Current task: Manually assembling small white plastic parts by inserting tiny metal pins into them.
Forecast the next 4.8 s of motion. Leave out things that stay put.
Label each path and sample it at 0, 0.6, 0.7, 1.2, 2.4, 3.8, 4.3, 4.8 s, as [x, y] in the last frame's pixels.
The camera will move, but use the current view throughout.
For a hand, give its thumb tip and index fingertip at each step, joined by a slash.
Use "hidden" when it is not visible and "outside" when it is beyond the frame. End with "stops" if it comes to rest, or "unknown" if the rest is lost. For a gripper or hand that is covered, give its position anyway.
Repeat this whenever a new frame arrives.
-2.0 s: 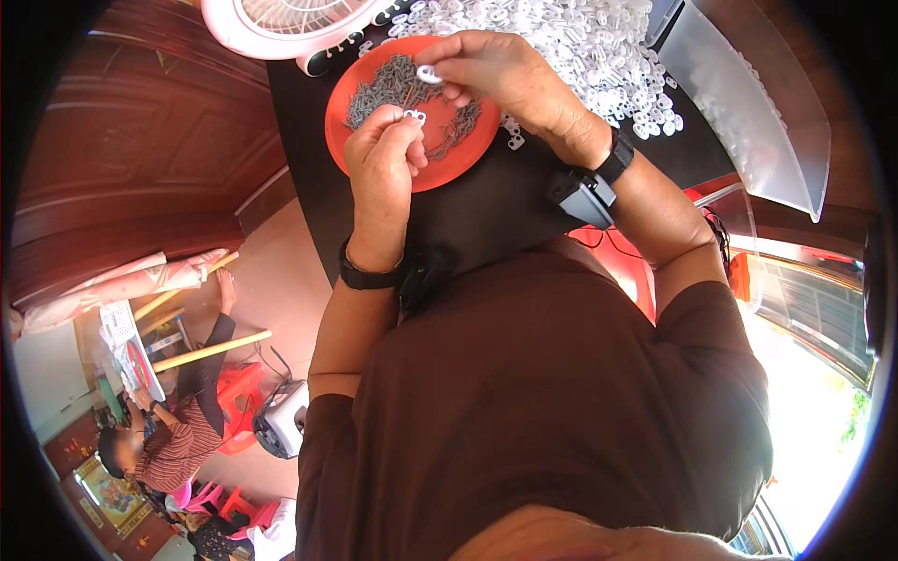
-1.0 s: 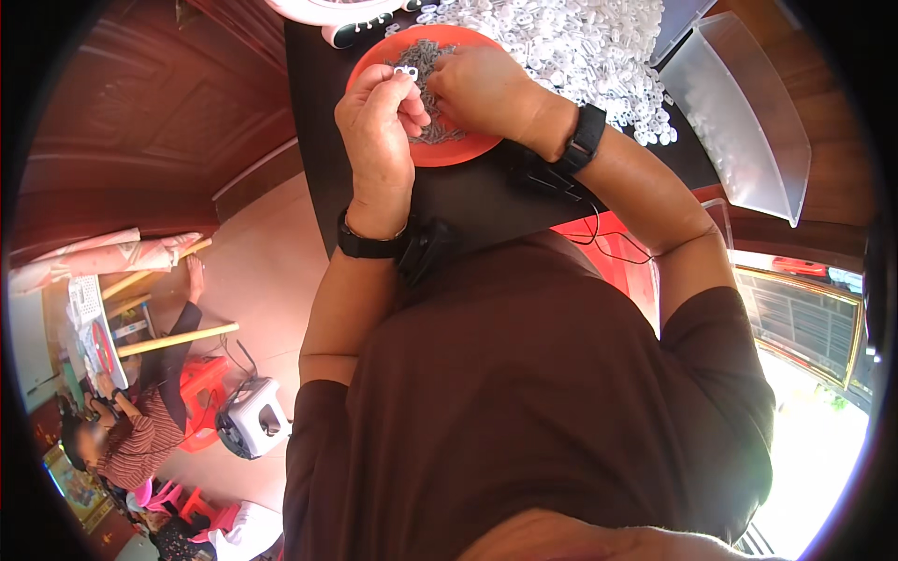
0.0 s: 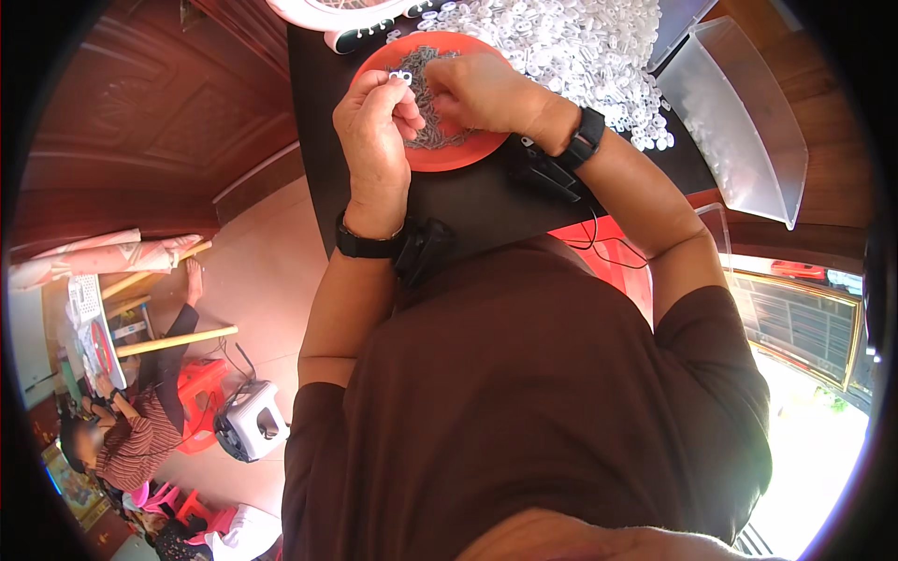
small white plastic part: [401, 77] [434, 93] [438, 94] [445, 101] [445, 99] [423, 87] [415, 83] [434, 94]
small white oval plastic part: hidden [461, 110] [461, 110] [461, 110] [461, 110] hidden hidden [448, 76]
tiny metal pins: hidden [441, 76] [444, 78] [443, 93] [446, 93] [424, 80] [417, 76] [438, 85]
left hand: [396, 80]/[406, 94] [432, 93]/[438, 107] [436, 96]/[440, 110] [441, 102]/[446, 118] [445, 102]/[448, 117] [418, 89]/[425, 103] [411, 87]/[419, 101] [432, 95]/[438, 109]
right hand: [445, 99]/[442, 92] [452, 68]/[450, 78] [450, 68]/[449, 79] [443, 84]/[452, 100] [446, 85]/[447, 92] [457, 113]/[452, 108] [455, 100]/[448, 92] [461, 65]/[447, 62]

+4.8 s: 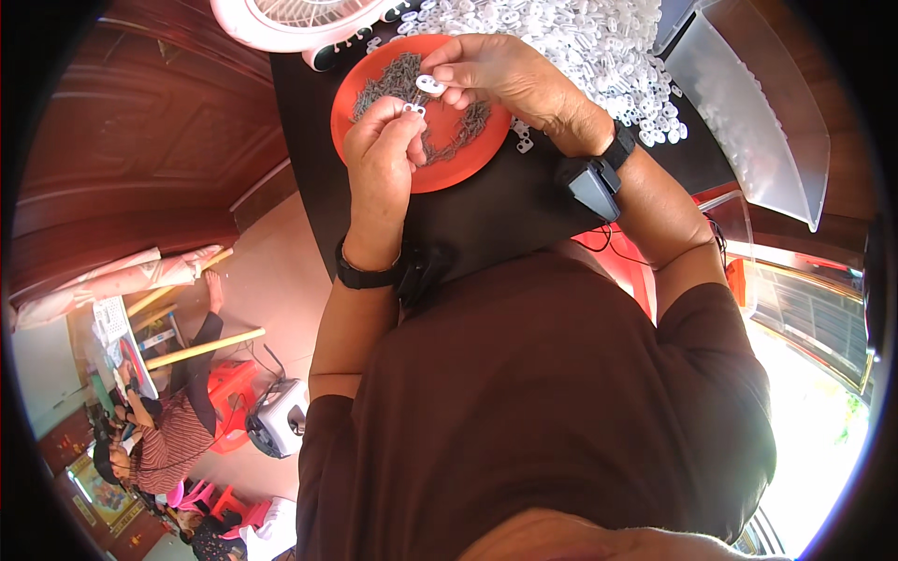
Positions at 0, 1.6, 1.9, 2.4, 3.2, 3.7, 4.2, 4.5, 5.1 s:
small white oval plastic part: [429, 86] [414, 99] [418, 104] [421, 109] [424, 109] hidden hidden hidden hidden
left hand: [412, 112]/[421, 125] [410, 108]/[425, 110] [409, 107]/[427, 109] [399, 107]/[421, 113] [401, 107]/[425, 117] [390, 104]/[414, 118] unknown
right hand: [440, 73]/[426, 70] [429, 121]/[416, 93] [433, 125]/[419, 103] [423, 132]/[412, 102] [422, 129]/[412, 110] unknown

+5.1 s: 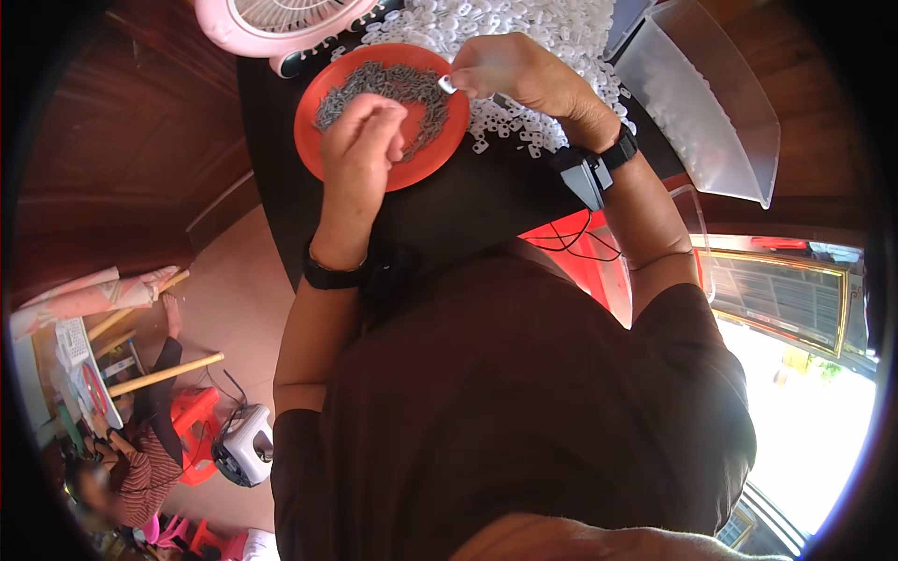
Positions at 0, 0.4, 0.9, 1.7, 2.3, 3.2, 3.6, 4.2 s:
small white plastic part: [448, 84] [393, 107] [338, 97] [350, 100] [395, 110] [376, 108] [385, 109] [389, 114]
left hand: [394, 107]/[405, 115] [398, 109]/[405, 121] [335, 98]/[351, 104] [345, 100]/[361, 106] [386, 110]/[406, 114] [370, 108]/[385, 116] [381, 108]/[390, 124] [385, 114]/[394, 127]
right hand: [460, 82]/[458, 82] [404, 101]/[405, 109] [409, 110]/[400, 104] [396, 92]/[394, 88] [381, 84]/[373, 89] [389, 81]/[391, 91] [382, 89]/[397, 105] [380, 96]/[397, 106]

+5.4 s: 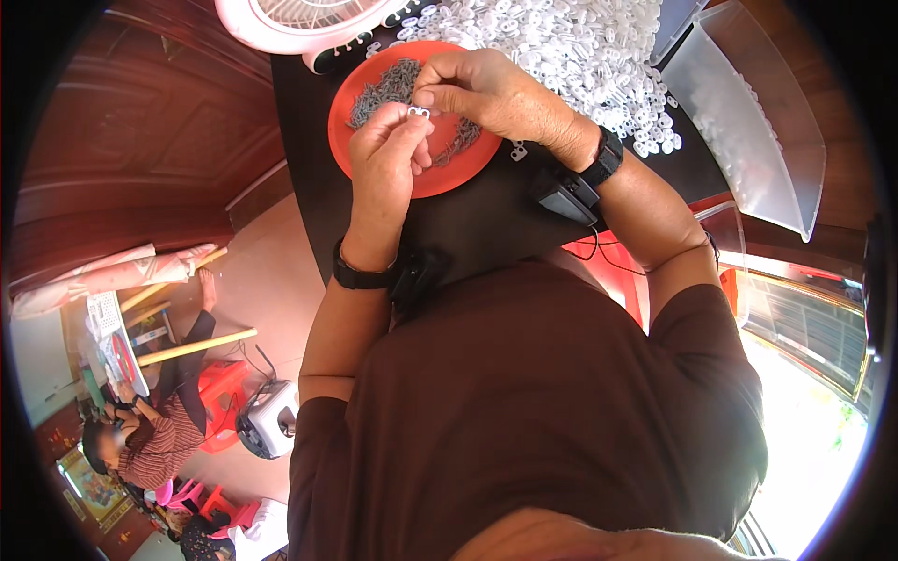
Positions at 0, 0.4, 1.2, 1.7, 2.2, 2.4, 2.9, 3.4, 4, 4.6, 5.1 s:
small white plastic part: [418, 112] [420, 117] [417, 115] [416, 115] [414, 114] [417, 113] [418, 115] [419, 113] [409, 110] [398, 108] [415, 114]
left hand: [420, 116]/[429, 129] [422, 123]/[433, 138] [413, 116]/[427, 132] [410, 114]/[425, 132] [412, 114]/[423, 131] [413, 114]/[424, 132] [415, 116]/[425, 131] [414, 114]/[425, 129] [401, 112]/[423, 122] [389, 112]/[411, 118] [412, 113]/[421, 132]
right hand: [420, 100]/[422, 99] [425, 107]/[431, 105] [498, 23]/[497, 20] [523, 51]/[530, 45] [528, 48]/[528, 45] [525, 48]/[523, 44] [511, 53]/[519, 48] [506, 42]/[514, 38] [442, 77]/[426, 70] [420, 113]/[420, 118] [430, 81]/[421, 79]

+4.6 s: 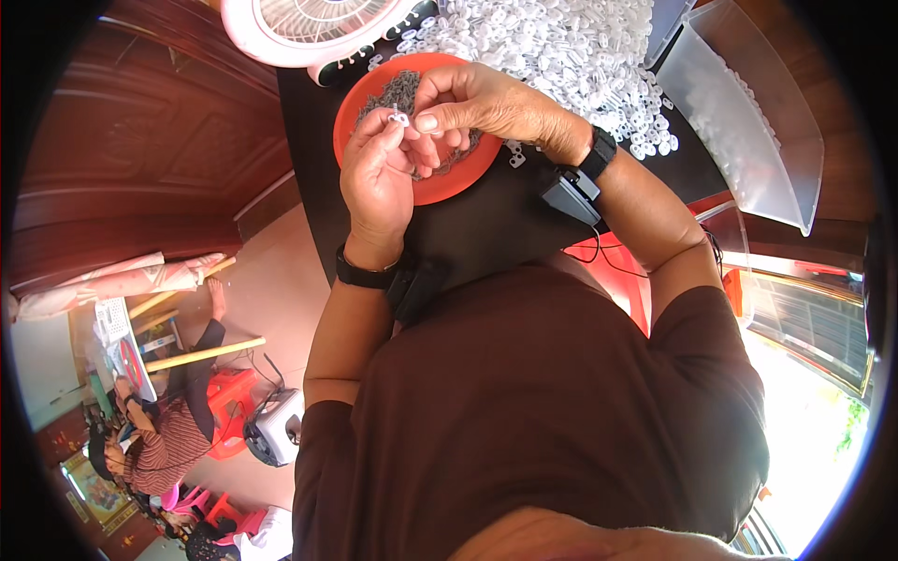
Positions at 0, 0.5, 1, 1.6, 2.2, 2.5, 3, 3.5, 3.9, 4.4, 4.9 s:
small white plastic part: [400, 119] [416, 125] [416, 125] [420, 126] [418, 127] [420, 130] [419, 128] [419, 133] [411, 126] stops
small white oval plastic part: [422, 98] [420, 100] [420, 103] [416, 116] [415, 116] [419, 121] [419, 123] [419, 130] [411, 121] stops
left hand: [391, 124]/[412, 129] [413, 124]/[423, 142] [413, 127]/[423, 143] [414, 126]/[428, 141] [409, 124]/[427, 127] [409, 124]/[430, 128] [399, 121]/[421, 126] [398, 127]/[421, 137] [394, 122]/[417, 127] [398, 123]/[420, 133] [394, 130]/[414, 138]
right hand: [421, 124]/[421, 128] [430, 93]/[422, 91] [429, 97]/[421, 96] [426, 114]/[421, 109] [426, 138]/[421, 113] [431, 143]/[422, 118] [420, 137]/[405, 117] [417, 146]/[413, 132] [409, 144]/[408, 121] [415, 143]/[420, 128] [411, 150]/[419, 138]

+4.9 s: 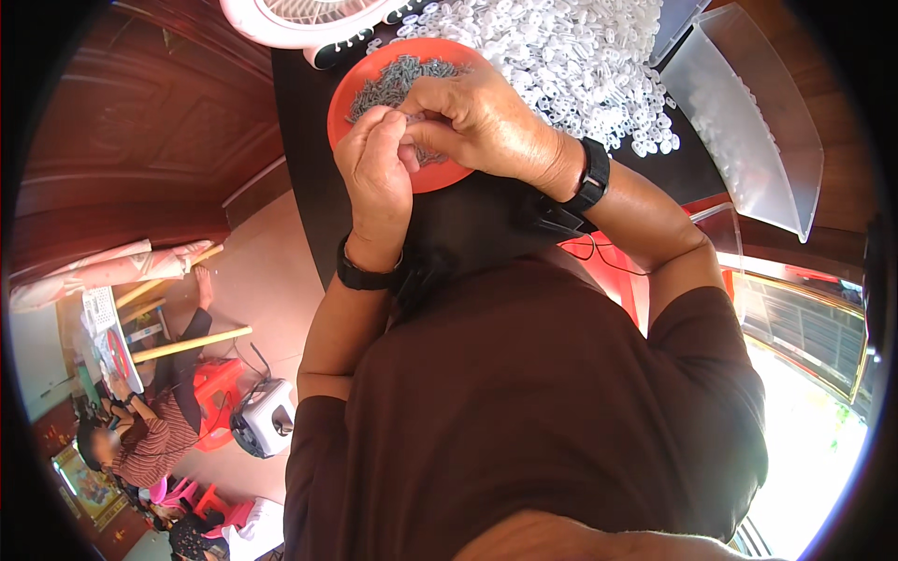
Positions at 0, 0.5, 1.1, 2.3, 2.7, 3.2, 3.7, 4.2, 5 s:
small white plastic part: hidden hidden hidden [511, 110] [434, 109] [369, 94] [379, 95] [386, 97] [417, 106]
left hand: [393, 113]/[413, 123] [391, 103]/[415, 116] [395, 107]/[416, 125] [430, 110]/[439, 124] [442, 111]/[444, 120] [365, 99]/[379, 106] [369, 98]/[388, 107] [382, 99]/[393, 110] [417, 108]/[424, 117]
right hand: [410, 135]/[418, 122] [420, 116]/[419, 87] outside [511, 106]/[517, 102] [430, 101]/[444, 104] [442, 123]/[435, 118] [457, 137]/[449, 131] [433, 92]/[424, 87] [432, 84]/[420, 76]

